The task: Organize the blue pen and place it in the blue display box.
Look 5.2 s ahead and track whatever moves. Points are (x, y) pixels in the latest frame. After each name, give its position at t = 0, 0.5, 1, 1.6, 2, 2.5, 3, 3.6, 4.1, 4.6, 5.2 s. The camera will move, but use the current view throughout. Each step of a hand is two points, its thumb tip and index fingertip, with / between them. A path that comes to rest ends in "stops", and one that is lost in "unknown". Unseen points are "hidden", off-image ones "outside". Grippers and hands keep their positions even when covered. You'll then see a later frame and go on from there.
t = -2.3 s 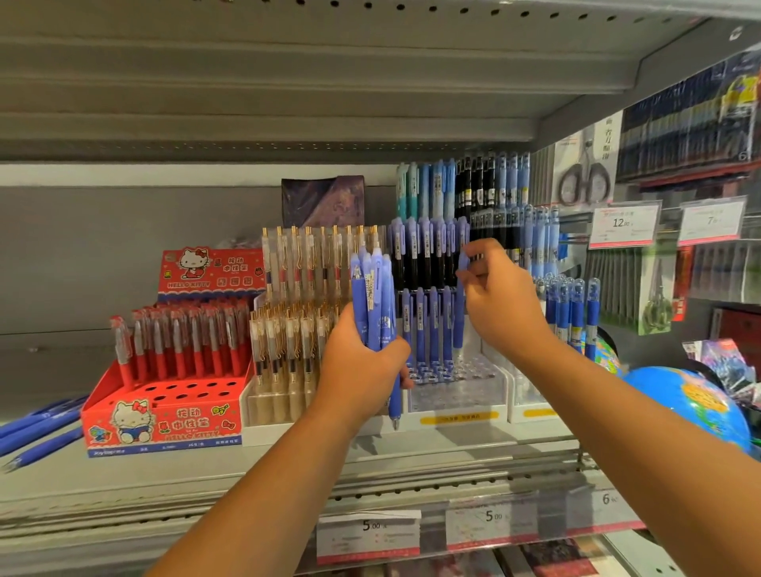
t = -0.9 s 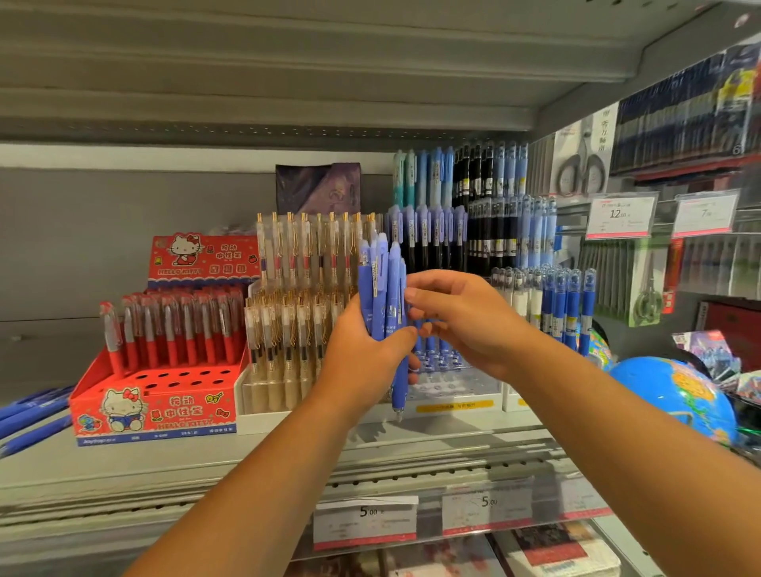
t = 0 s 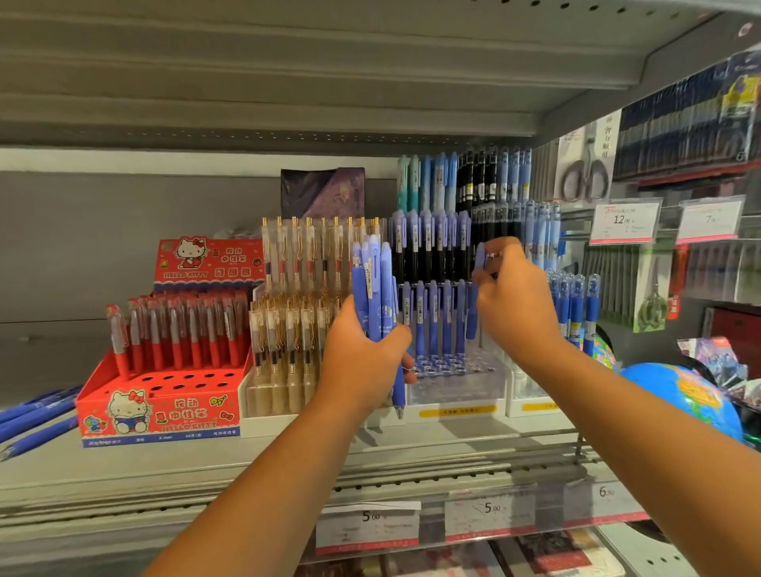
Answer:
bunch of blue pens: (377, 303) (378, 305) (384, 306) (374, 303) (383, 306) (387, 309) (378, 312) (375, 309) (383, 313) stops
blue pen: (477, 294) (474, 323) hidden hidden hidden hidden hidden hidden hidden hidden hidden
blue pen: hidden hidden hidden (421, 328) (432, 301) (413, 321) hidden hidden hidden hidden hidden
blue pen: hidden hidden hidden hidden hidden hidden hidden (412, 326) (436, 306) (425, 327) hidden
left hand: (401, 325)/(395, 303) (403, 326)/(397, 309) (413, 326)/(402, 309) (401, 325)/(392, 306) (402, 337)/(402, 309) (403, 340)/(407, 305) (397, 342)/(401, 298) (396, 343)/(395, 296) (402, 342)/(392, 306) (410, 343)/(399, 308) (404, 337)/(404, 307)
right hand: (486, 269)/(486, 244) (494, 309)/(496, 256) (437, 292)/(429, 291) (440, 287)/(434, 286) (446, 271)/(452, 257) (415, 296)/(419, 287) (418, 296)/(409, 282) (420, 301)/(422, 272) (442, 285)/(444, 255) (425, 308)/(430, 287) (442, 284)/(439, 265)

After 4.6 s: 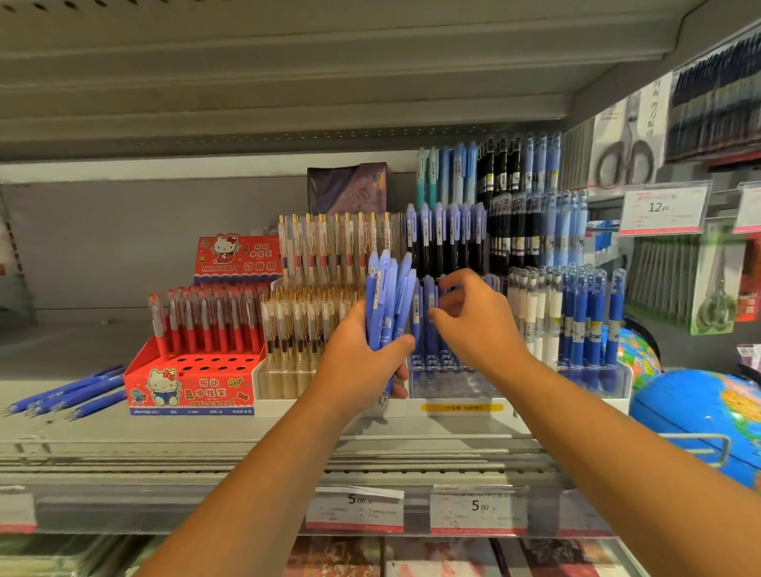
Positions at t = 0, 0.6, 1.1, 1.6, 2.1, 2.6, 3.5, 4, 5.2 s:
blue pen: hidden (431, 320) (451, 310) (446, 320) hidden hidden hidden hidden hidden
blue pen: hidden hidden hidden (405, 305) (434, 312) (461, 298) hidden hidden hidden
blue pen: hidden hidden hidden hidden hidden hidden (411, 318) (468, 292) hidden
left hand: (409, 337)/(401, 302) (404, 330)/(404, 301) (403, 332)/(402, 298) (400, 334)/(398, 299) (409, 336)/(410, 323) (407, 338)/(407, 322) (418, 338)/(411, 294) (410, 328)/(407, 316) (413, 327)/(418, 320)
right hand: (432, 303)/(438, 281) (444, 279)/(442, 259) (457, 278)/(453, 257) (448, 280)/(443, 265) (444, 271)/(448, 257) (459, 261)/(458, 227) (414, 292)/(419, 277) (475, 259)/(478, 232) (432, 276)/(420, 268)

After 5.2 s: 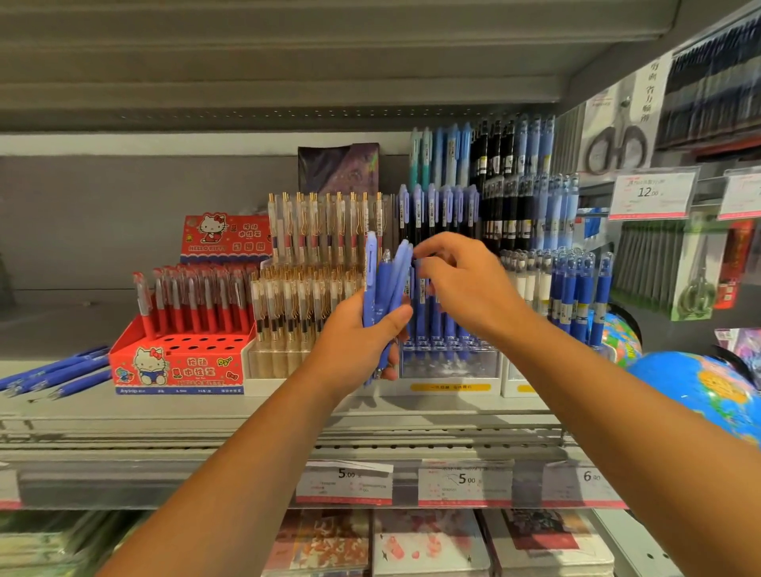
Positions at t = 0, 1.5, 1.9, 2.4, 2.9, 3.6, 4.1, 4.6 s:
bunch of blue pens: (382, 294) (375, 296) (373, 296) (345, 275) (358, 281) (367, 280) (348, 277) (369, 288)
blue pen: hidden (390, 290) (396, 293) (432, 276) (407, 303) hidden hidden hidden
blue pen: hidden hidden hidden hidden hidden (413, 275) (403, 313) (429, 280)
left hand: (404, 307)/(409, 300) (400, 297)/(406, 290) (407, 304)/(419, 304) (378, 282)/(378, 291) (376, 285)/(374, 288) (382, 287)/(393, 292) (372, 279)/(374, 295) (371, 282)/(385, 287)
right hand: (424, 256)/(412, 248) (504, 285)/(492, 283) (386, 262)/(392, 262) (434, 233)/(452, 215) (393, 289)/(414, 272) (435, 250)/(449, 234) (391, 323)/(389, 304) (424, 279)/(432, 215)

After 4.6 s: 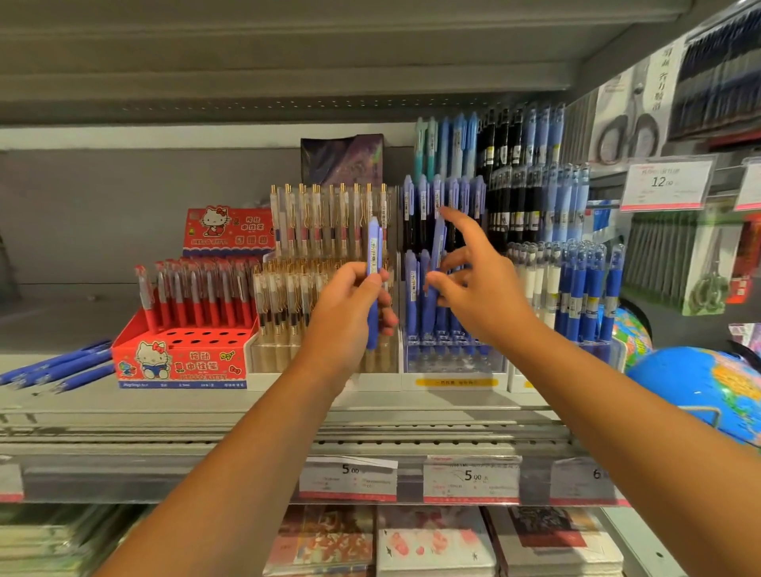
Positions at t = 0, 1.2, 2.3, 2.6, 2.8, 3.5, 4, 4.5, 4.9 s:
bunch of blue pens: (57, 365) (57, 365) (57, 365) (57, 365) (57, 365) (68, 350) outside (299, 263) (391, 268)
blue pen: (83, 378) (83, 378) (83, 378) (83, 378) (83, 378) (70, 365) (94, 281) (386, 293) (474, 266)
left hand: (375, 275)/(389, 280) (452, 290)/(438, 241) (179, 314)/(179, 312) (41, 338)/(37, 327) (54, 347)/(48, 331) (77, 370)/(76, 369) (32, 294)/(15, 290) (331, 303)/(326, 299) (413, 294)/(408, 290)
right hand: (429, 272)/(438, 207) (463, 232)/(473, 211) (253, 307)/(254, 306) (126, 332)/(122, 341) (82, 335)/(73, 341) (79, 341)/(76, 341) (103, 287)/(96, 265) (379, 287)/(391, 255) (466, 264)/(492, 205)

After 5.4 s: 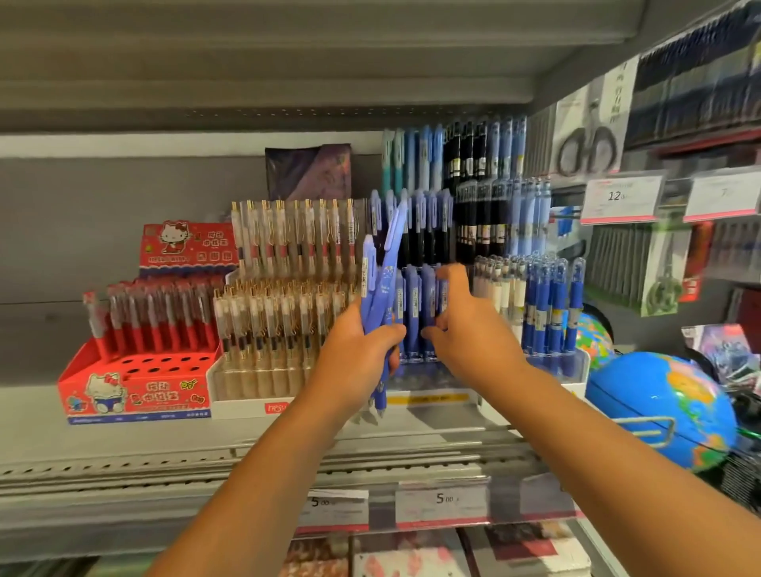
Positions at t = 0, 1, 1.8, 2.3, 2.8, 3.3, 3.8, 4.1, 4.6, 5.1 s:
bunch of blue pens: (380, 303) (374, 318) (359, 317) (360, 320) (366, 323) (361, 318) (355, 320) (355, 319) (357, 316) (354, 311)
blue pen: hidden (441, 268) (443, 306) (447, 309) hidden hidden hidden hidden hidden hidden
blue pen: hidden hidden hidden hidden (393, 312) (440, 283) (457, 298) (459, 310) hidden hidden
left hand: (399, 325)/(393, 326) (392, 332)/(398, 323) (382, 306)/(390, 315) (387, 307)/(397, 307) (399, 313)/(409, 318) (388, 303)/(400, 312) (381, 310)/(387, 308) (381, 302)/(391, 306) (386, 306)/(390, 297) (377, 302)/(393, 293)
right hand: (423, 325)/(436, 273) (450, 240)/(475, 205) (437, 305)/(433, 262) (448, 308)/(443, 263) (384, 271)/(391, 260) (431, 247)/(445, 227) (442, 264)/(463, 255) (468, 281)/(470, 274) (449, 265)/(462, 258) (381, 281)/(390, 285)

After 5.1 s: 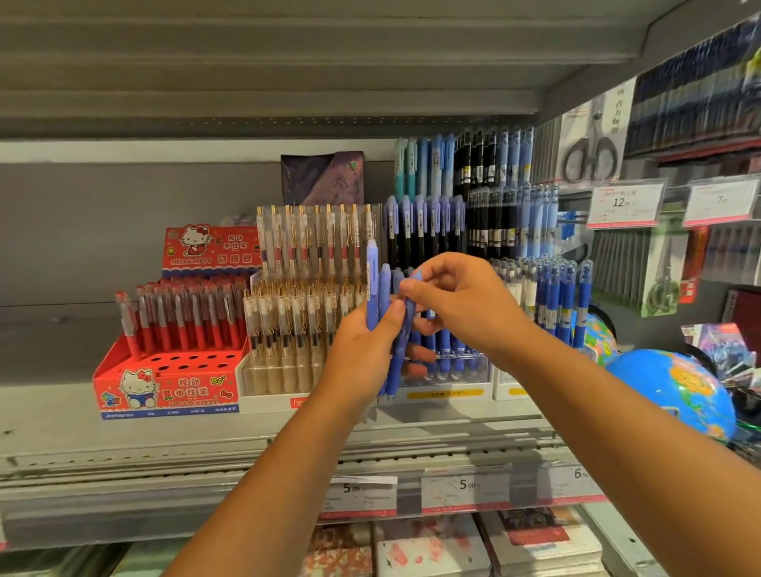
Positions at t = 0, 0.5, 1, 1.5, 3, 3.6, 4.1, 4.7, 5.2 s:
bunch of blue pens: (382, 309) (372, 305) (353, 285) (364, 289) (395, 295) (401, 310) hidden hidden hidden
blue pen: (403, 330) (411, 298) (419, 296) (400, 314) hidden hidden hidden hidden hidden
blue pen: hidden hidden hidden hidden (430, 302) (420, 314) hidden hidden hidden
blue pen: hidden hidden hidden hidden hidden hidden (431, 319) (446, 293) (431, 313)
left hand: (401, 301)/(414, 293) (393, 298)/(408, 302) (368, 294)/(373, 296) (375, 289)/(388, 291) (388, 295)/(401, 297) (400, 302)/(407, 295) (430, 317)/(436, 308) (423, 320)/(418, 255) (423, 317)/(418, 253)
right hand: (404, 282)/(412, 286) (415, 262)/(429, 236) (417, 264)/(432, 242) (388, 307)/(404, 286) (427, 267)/(443, 258) (416, 288)/(422, 271) (424, 281)/(435, 256) (444, 254)/(462, 240) (418, 299)/(435, 286)

